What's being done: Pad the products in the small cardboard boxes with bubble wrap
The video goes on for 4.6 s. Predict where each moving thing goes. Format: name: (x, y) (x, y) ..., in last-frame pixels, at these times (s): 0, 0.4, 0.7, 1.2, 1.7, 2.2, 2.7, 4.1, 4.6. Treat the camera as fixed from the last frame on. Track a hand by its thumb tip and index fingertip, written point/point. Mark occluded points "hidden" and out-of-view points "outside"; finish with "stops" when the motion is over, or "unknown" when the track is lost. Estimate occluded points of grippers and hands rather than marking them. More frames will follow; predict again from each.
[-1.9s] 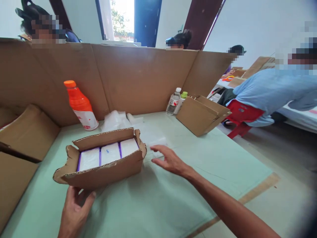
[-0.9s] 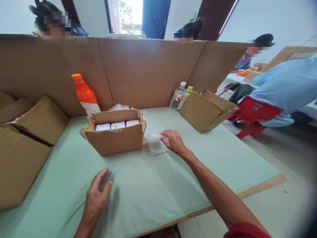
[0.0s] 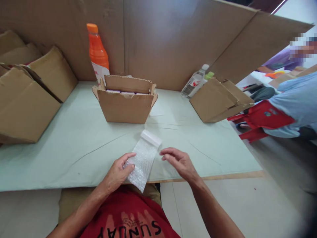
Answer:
strip of bubble wrap: (144, 159) (143, 161) (147, 162) (154, 144) (154, 143) (150, 148) (148, 152) (143, 159) (148, 153)
left hand: (137, 165)/(136, 154) (135, 175)/(137, 174) (137, 178)/(138, 176) (143, 142)/(145, 147) (142, 160)/(143, 143) (141, 158)/(143, 150) (140, 166)/(146, 154) (140, 159)/(135, 146) (123, 104)/(127, 82)
right hand: (164, 154)/(160, 153) (154, 138)/(150, 132) (164, 138)/(160, 134) (172, 150)/(167, 145) (155, 163)/(150, 159) (163, 164)/(160, 157) (154, 164)/(149, 159) (148, 161)/(149, 159) (155, 152)/(154, 154)

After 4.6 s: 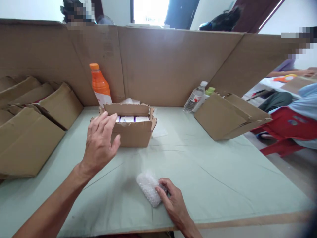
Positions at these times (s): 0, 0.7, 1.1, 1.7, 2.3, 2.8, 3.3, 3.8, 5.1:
small cardboard box of purple-and-white packs: (129, 127) (121, 141) stops
strip of bubble wrap: (150, 187) (152, 185) (152, 182) (125, 190) (123, 187) (125, 183) (129, 182) (133, 183) (117, 185)
left hand: (117, 134)/(119, 115) (106, 152)/(118, 146) (126, 197)/(133, 188) (125, 194)/(117, 174) (102, 187)/(93, 170) (117, 198)/(119, 187) (103, 190)/(105, 174) (85, 194)/(84, 176) (102, 181)/(102, 169)
right hand: (158, 186)/(158, 187) (160, 184)/(160, 185) (158, 182)/(160, 182) (138, 188)/(140, 194) (146, 184)/(149, 186) (149, 178)/(151, 181) (152, 177)/(155, 180) (174, 170)/(178, 172) (128, 186)/(124, 184)

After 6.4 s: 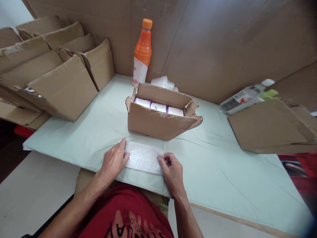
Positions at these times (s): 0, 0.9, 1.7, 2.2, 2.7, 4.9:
strip of bubble wrap: (144, 158) (149, 158) (168, 101) (165, 108) (167, 105) hidden
left hand: (125, 153)/(124, 140) (131, 156)/(130, 143) (145, 96)/(145, 101) unknown
right hand: (160, 158)/(161, 159) (165, 166)/(171, 151) (193, 103)/(184, 103) (189, 111)/(186, 116) (185, 105)/(178, 109) unknown

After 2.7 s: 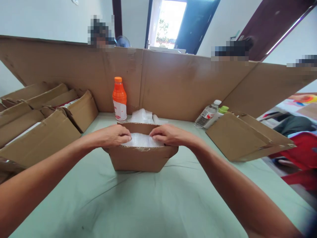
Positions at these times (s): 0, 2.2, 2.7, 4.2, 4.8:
small cardboard box holding a white carton: (41, 141) (41, 141) (41, 141) (41, 141) (123, 168)
left hand: (129, 137)/(127, 138) (179, 214)/(180, 209) (152, 226)/(160, 215) (66, 217)/(40, 189) (102, 197)/(91, 182)

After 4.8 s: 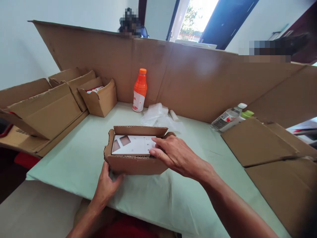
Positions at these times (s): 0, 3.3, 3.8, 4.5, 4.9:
small cardboard box holding a white carton: (139, 153) (148, 138) (142, 128) (145, 128) (145, 128)
strip of bubble wrap: (174, 116) (174, 116) (174, 116) (183, 147) (184, 156)
right hand: (148, 149)/(154, 154) (170, 166)/(169, 152) (159, 154)/(160, 139) (191, 152)/(188, 145) (200, 160)/(192, 156)

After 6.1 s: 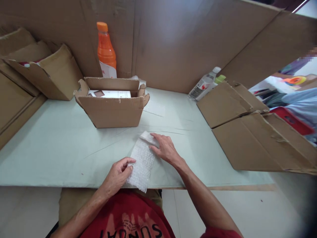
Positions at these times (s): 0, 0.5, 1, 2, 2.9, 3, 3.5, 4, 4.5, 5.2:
strip of bubble wrap: (142, 161) (142, 163) (144, 153) (142, 154) (141, 163) (141, 162) (139, 163) (140, 156) (135, 150) (139, 86)
left hand: (134, 167)/(135, 163) (134, 173)/(134, 169) (131, 161)/(134, 161) (133, 169)/(141, 164) (132, 160)/(135, 153) (132, 159)/(134, 152) (131, 168)/(134, 150) (132, 162)/(138, 144) (126, 157)/(132, 154) (124, 135)/(127, 133)
right hand: (153, 144)/(150, 133) (155, 138)/(150, 129) (154, 154)/(148, 146) (149, 166)/(143, 162) (147, 162)/(146, 155) (144, 162)/(146, 153) (146, 167)/(145, 168) (143, 162)/(144, 146) (139, 150)/(143, 136) (147, 82)/(149, 83)

